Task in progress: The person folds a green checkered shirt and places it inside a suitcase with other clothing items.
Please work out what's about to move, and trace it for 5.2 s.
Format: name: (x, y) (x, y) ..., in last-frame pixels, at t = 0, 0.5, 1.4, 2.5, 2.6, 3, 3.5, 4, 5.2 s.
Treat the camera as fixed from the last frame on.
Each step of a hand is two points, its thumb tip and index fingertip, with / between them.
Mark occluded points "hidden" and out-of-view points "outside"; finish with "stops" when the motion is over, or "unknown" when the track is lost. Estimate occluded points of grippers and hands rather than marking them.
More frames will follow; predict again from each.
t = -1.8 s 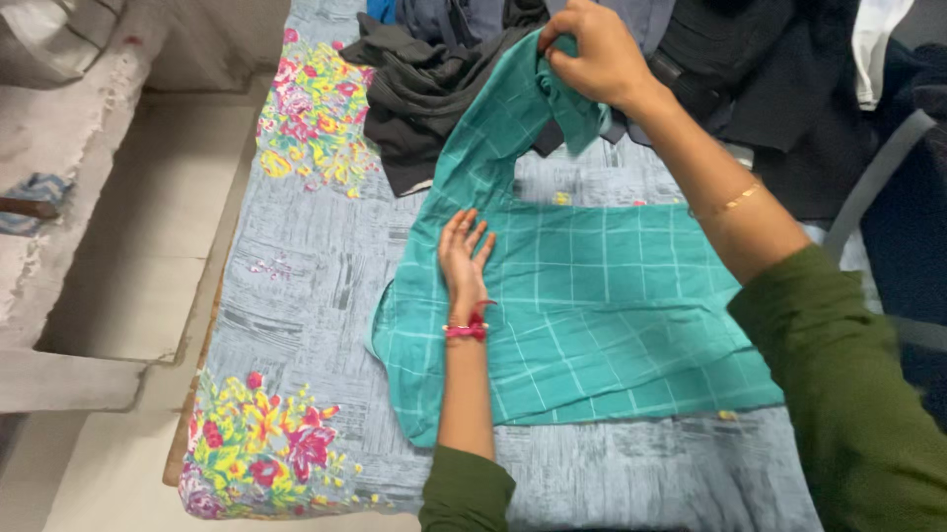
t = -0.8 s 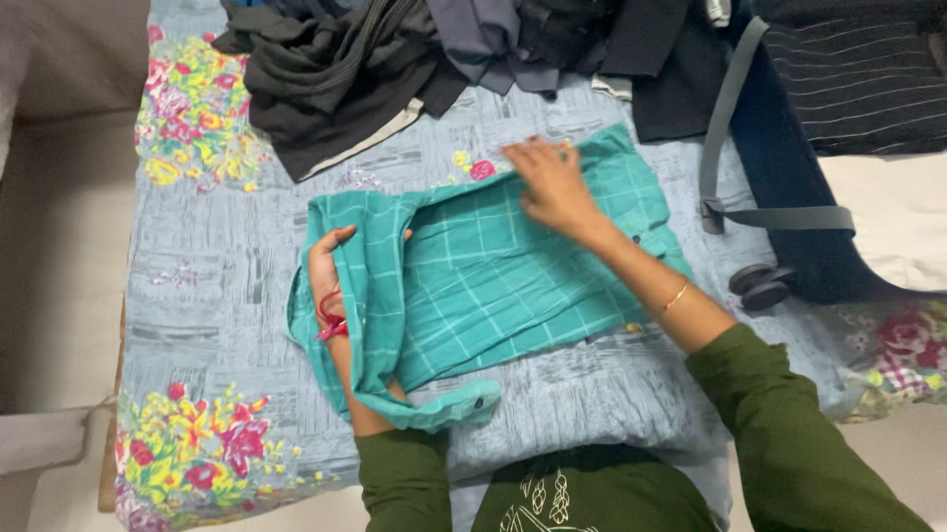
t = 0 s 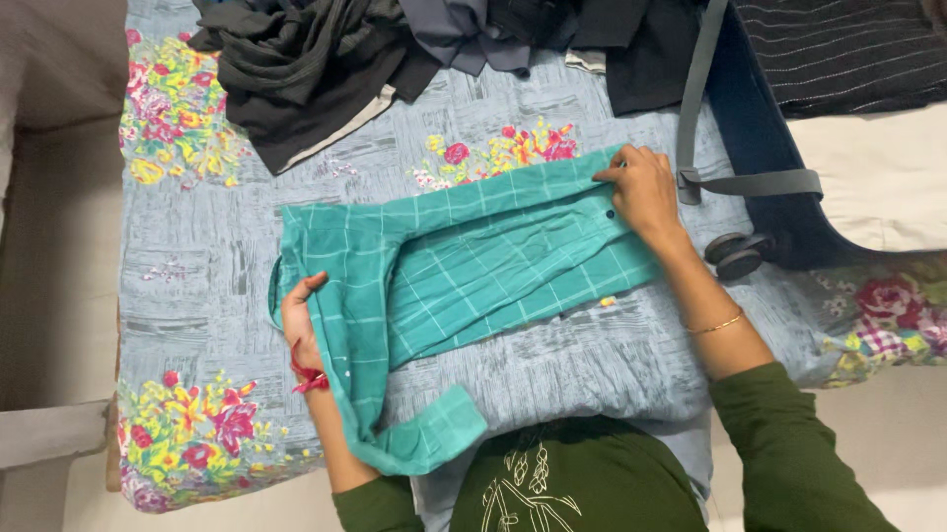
left hand: (319, 271)/(345, 260) (391, 215)/(372, 179) (353, 220)/(329, 201) (315, 304)/(321, 307) (314, 304)/(319, 309) (309, 301)/(318, 305) (303, 297)/(321, 301) (324, 249)/(317, 250) (311, 225)/(303, 212)
right hand: (619, 185)/(595, 178) (525, 198)/(520, 169) (555, 194)/(586, 162) (447, 420)/(422, 407) (454, 395)/(438, 387) (494, 345)/(474, 289) (504, 269)/(493, 253) (560, 192)/(560, 185) (416, 311)/(409, 297)

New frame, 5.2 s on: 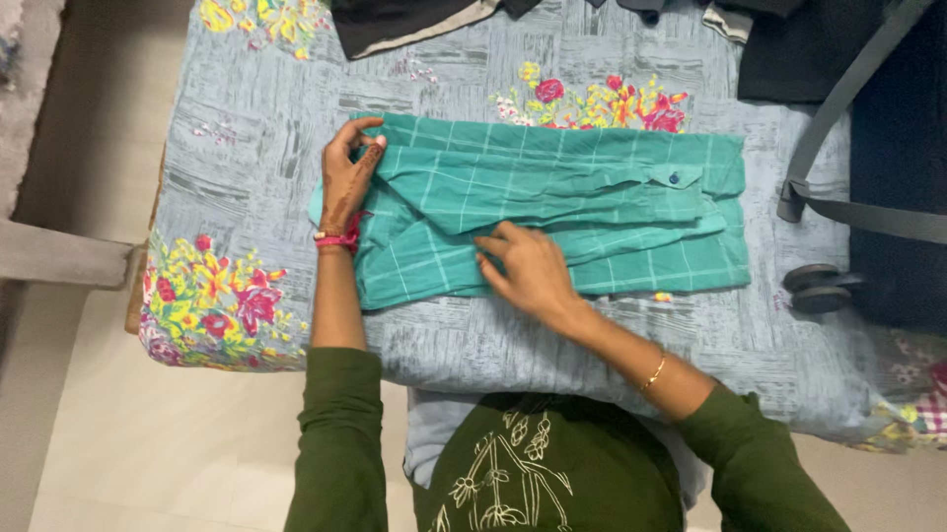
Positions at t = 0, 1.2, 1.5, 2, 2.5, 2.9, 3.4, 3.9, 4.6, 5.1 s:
green checkered shirt: (540, 210) (541, 214) (540, 211) (524, 210) (524, 210) (524, 210) (524, 210) (515, 214) stops
left hand: (386, 141)/(379, 125) (382, 137)/(371, 114) (383, 137)/(371, 115) (437, 162)/(431, 132) (517, 239)/(502, 166) (603, 164)/(588, 120) (592, 149)/(566, 108) (567, 135)/(597, 108) stops
right hand: (480, 261)/(476, 243) (447, 266)/(439, 237) (450, 277)/(445, 244) (598, 204)/(600, 181) (608, 188)/(642, 145) (616, 182)/(658, 137) (658, 168)/(707, 136) (715, 179)/(757, 189) (780, 218)/(726, 201) (711, 234)/(704, 223)

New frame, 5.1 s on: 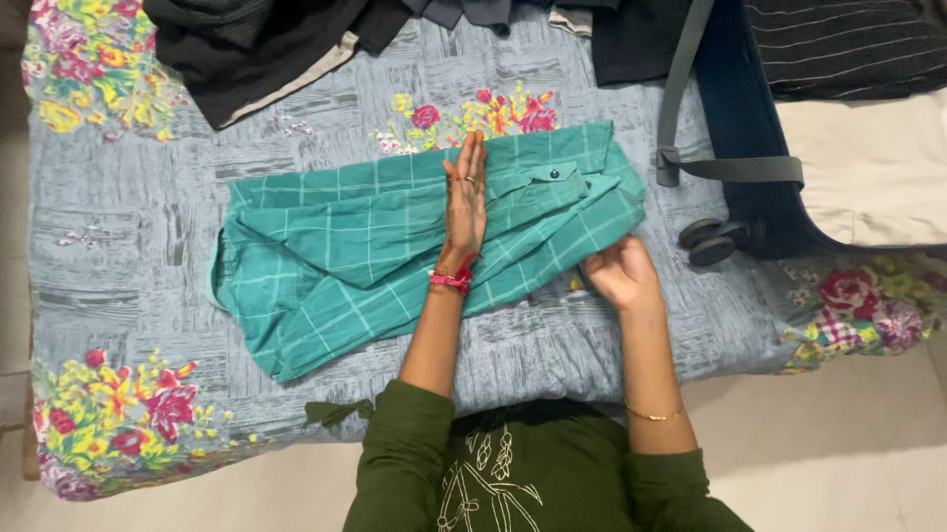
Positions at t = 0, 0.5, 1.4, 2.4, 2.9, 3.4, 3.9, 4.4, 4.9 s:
green checkered shirt: (426, 244) (430, 238) (418, 237) (367, 248) (346, 259) stops
left hand: (445, 167)/(473, 134) (445, 166)/(473, 132) (422, 186)/(456, 141) (328, 227)/(368, 193) (222, 262)/(244, 220) (332, 241)/(307, 245) (319, 253)/(295, 240) (376, 244)/(354, 215) (389, 244)/(356, 210)
right hand: (609, 225)/(600, 216) (602, 190)/(579, 181) (526, 168)/(509, 144) (421, 249)/(430, 193) (401, 271)/(410, 209) (376, 267)/(379, 249) (374, 256)/(373, 239) (458, 223)/(473, 201) (449, 239)/(449, 213)

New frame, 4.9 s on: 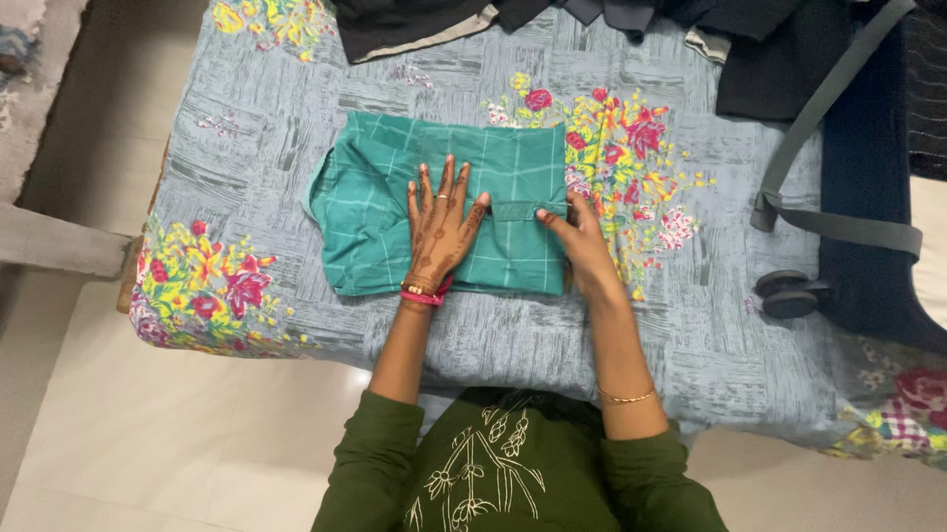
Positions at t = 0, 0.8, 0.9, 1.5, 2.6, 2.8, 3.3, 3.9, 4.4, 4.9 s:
green checkered shirt: (444, 205) (443, 203) (442, 203) (444, 209) (454, 209) (454, 209) (459, 207) (619, 253) (542, 246) (541, 250)
left hand: (484, 203)/(464, 165) (524, 312)/(512, 282) (536, 305)/(529, 284) (553, 289)/(561, 297) (549, 315)/(571, 309) (541, 295)/(553, 254) (520, 191)/(490, 155) (628, 220)/(633, 192) (446, 217)/(490, 210) (431, 224)/(477, 215)
right hand: (541, 214)/(547, 191) (541, 138)/(545, 123) (539, 134)/(541, 130) (551, 145)/(567, 141) (530, 204)/(537, 156) (573, 190)/(593, 168) (563, 221)/(581, 197) (713, 232)/(735, 180) (479, 270)/(495, 216) (515, 270)/(540, 207)

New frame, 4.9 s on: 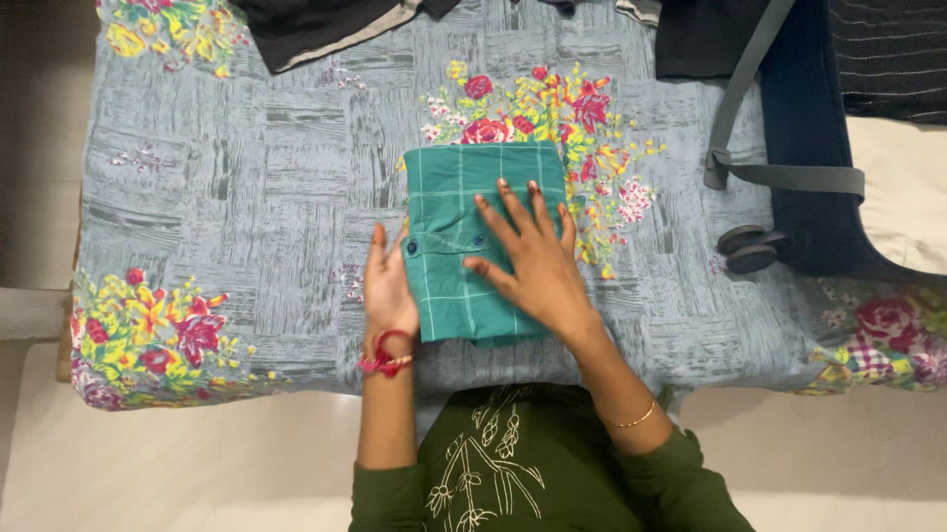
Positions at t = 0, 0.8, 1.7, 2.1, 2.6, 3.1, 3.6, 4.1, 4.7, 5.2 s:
green checkered shirt: (488, 241) (484, 244) (532, 53) (516, 203) (519, 197) (526, 174) stops
left hand: (375, 229)/(423, 213) (518, 270)/(488, 217) (406, 196)/(412, 141) (424, 226)/(395, 201) (444, 169)/(416, 161) (441, 121)/(431, 120) (446, 131)/(427, 115) (443, 135)/(421, 114) (443, 140)/(418, 112) (454, 140)/(433, 108)
right hand: (465, 265)/(481, 197) (546, 235)/(571, 204) (568, 143)/(551, 73) (510, 288)/(489, 232) (601, 178)/(622, 169) (625, 145)/(632, 134) (622, 150)/(633, 130) (628, 148)/(632, 152) (607, 153)/(611, 153) (606, 171)/(635, 139)

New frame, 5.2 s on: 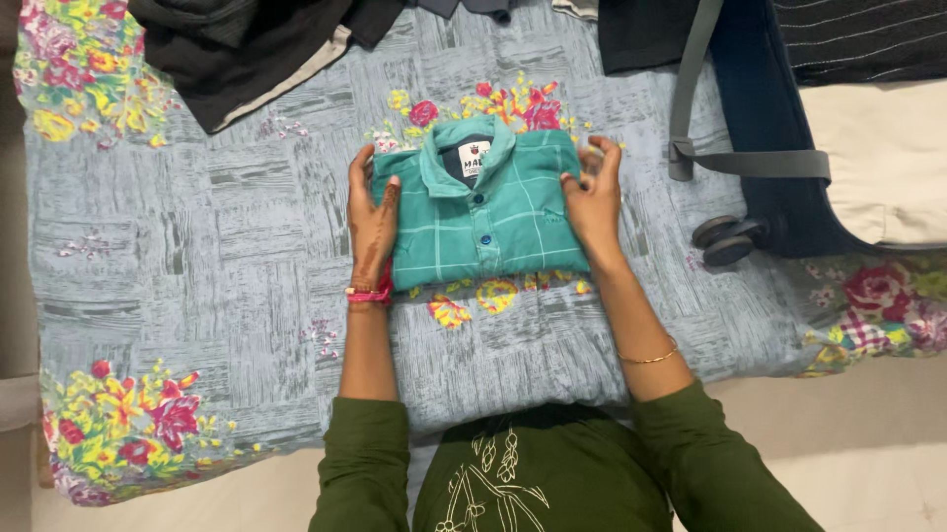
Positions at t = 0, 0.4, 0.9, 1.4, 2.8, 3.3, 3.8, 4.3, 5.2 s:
left hand: (399, 175)/(370, 144) (410, 195)/(418, 158) (434, 183)/(442, 158) (446, 185)/(450, 178) (472, 186)/(438, 139) (454, 173)/(426, 132) (396, 163)/(382, 140) (389, 174)/(373, 175) (430, 163)/(413, 139)
right hand: (564, 180)/(588, 143) (548, 163)/(552, 141) (501, 189)/(499, 167) (496, 191)/(472, 165) (479, 198)/(492, 143) (485, 187)/(492, 136) (513, 169)/(522, 130) (562, 154)/(571, 144) (572, 158)/(578, 130)

